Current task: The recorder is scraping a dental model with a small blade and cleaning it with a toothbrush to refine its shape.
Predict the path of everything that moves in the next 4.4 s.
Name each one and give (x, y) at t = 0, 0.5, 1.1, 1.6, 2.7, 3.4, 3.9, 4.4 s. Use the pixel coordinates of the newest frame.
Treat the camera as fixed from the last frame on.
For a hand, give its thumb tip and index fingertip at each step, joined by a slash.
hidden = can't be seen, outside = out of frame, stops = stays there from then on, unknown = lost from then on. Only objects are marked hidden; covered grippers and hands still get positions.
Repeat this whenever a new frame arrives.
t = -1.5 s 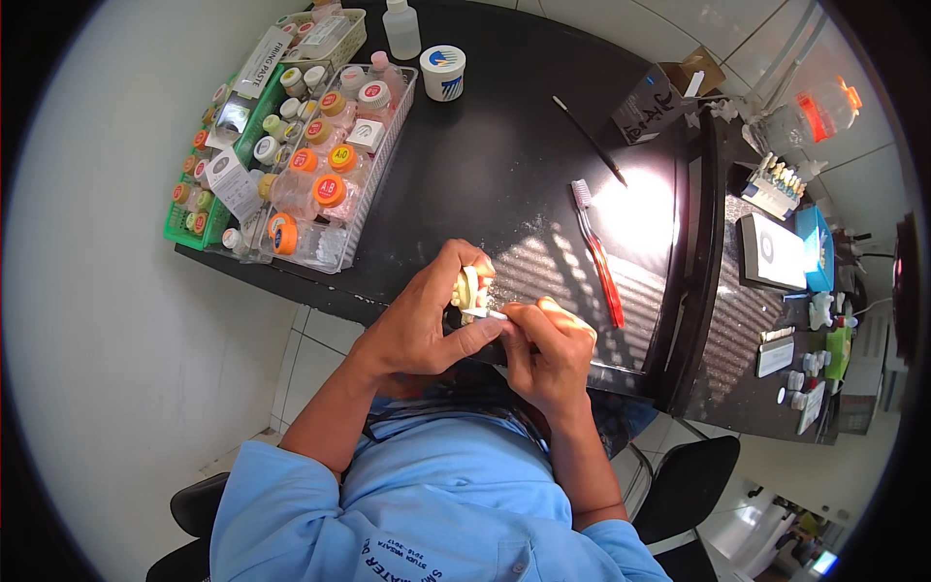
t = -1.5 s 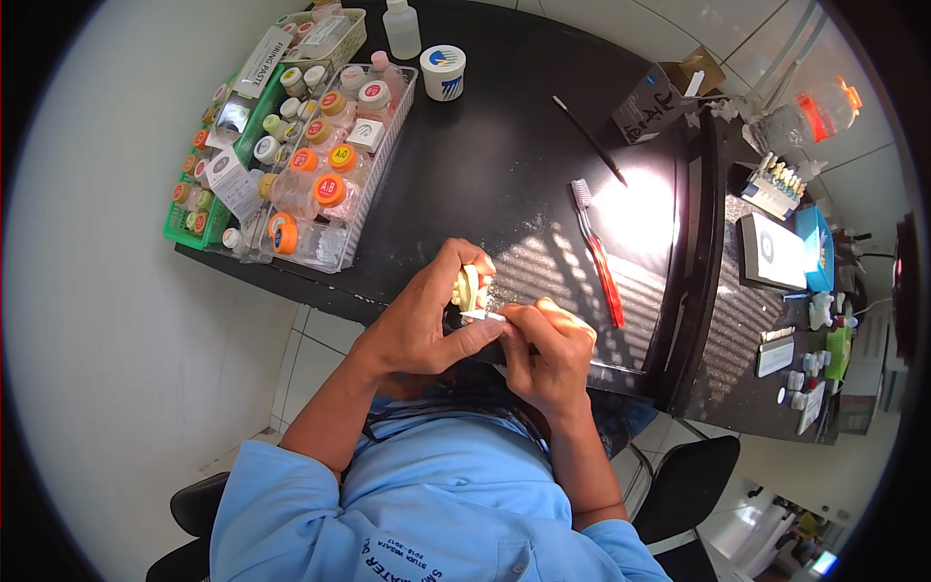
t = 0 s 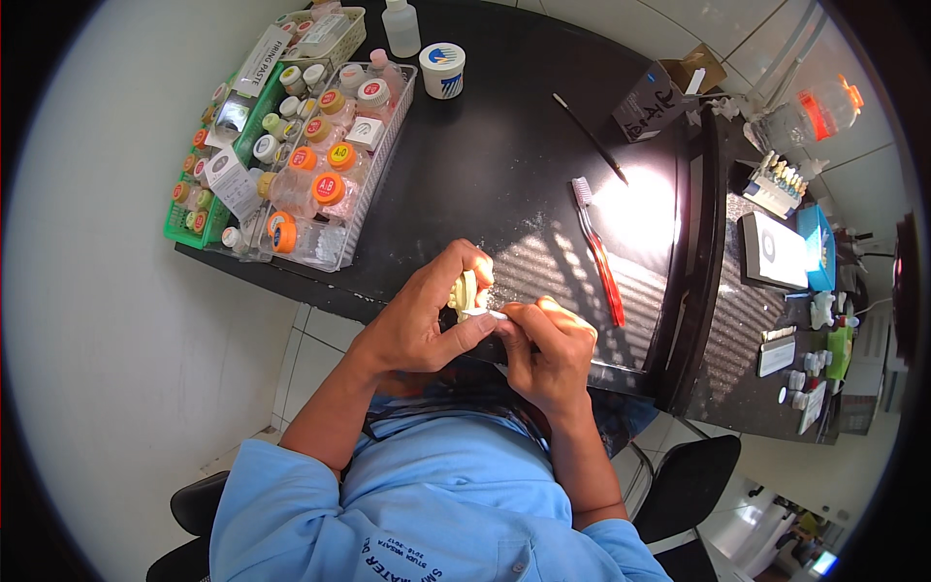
small metal scraping blade: (490, 313) (491, 310) (493, 308) (495, 303) (500, 294) (493, 304) stops
left hand: (490, 326)/(485, 276) (493, 324)/(484, 287) (496, 317)/(483, 288) (493, 312)/(483, 292) (494, 308)/(493, 261) (494, 317)/(488, 265) (491, 311)/(490, 267) (480, 312)/(482, 278)

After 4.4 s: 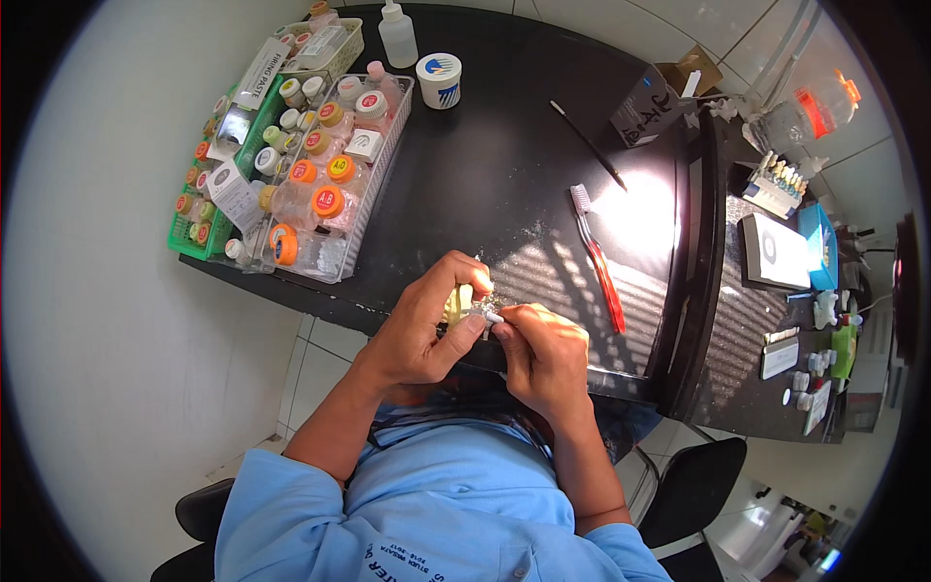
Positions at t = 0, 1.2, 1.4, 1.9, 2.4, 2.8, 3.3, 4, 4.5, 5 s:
left hand: (480, 321)/(482, 287) (480, 312)/(481, 293) (484, 316)/(484, 290) (481, 318)/(483, 281) (482, 313)/(483, 291) (497, 321)/(496, 269) (493, 340)/(489, 267) (480, 318)/(493, 272) (484, 311)/(491, 281) (492, 315)/(498, 283)

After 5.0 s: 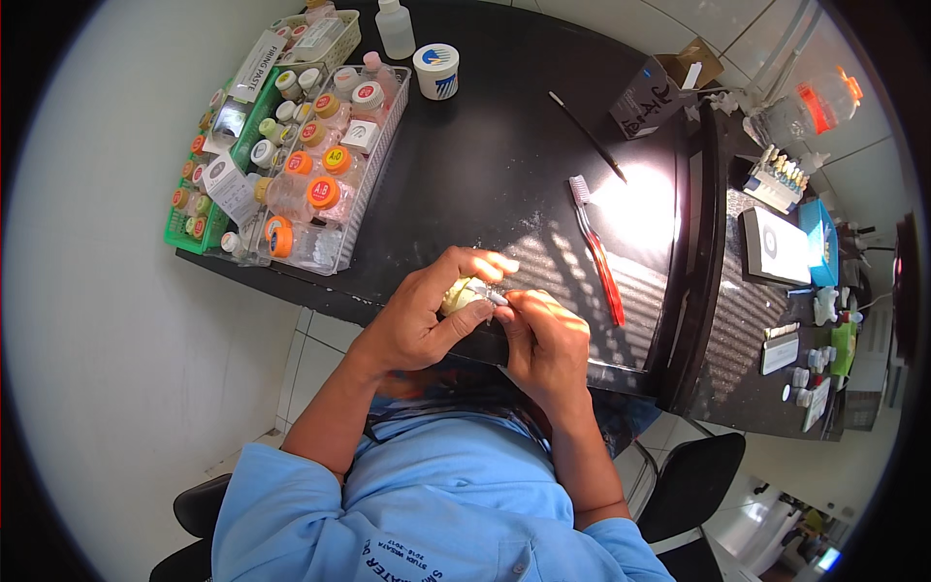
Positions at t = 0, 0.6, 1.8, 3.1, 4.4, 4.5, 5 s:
left hand: (489, 307)/(496, 275) (494, 325)/(494, 251) (480, 314)/(494, 245) (485, 308)/(497, 256) (489, 304)/(497, 273) stops

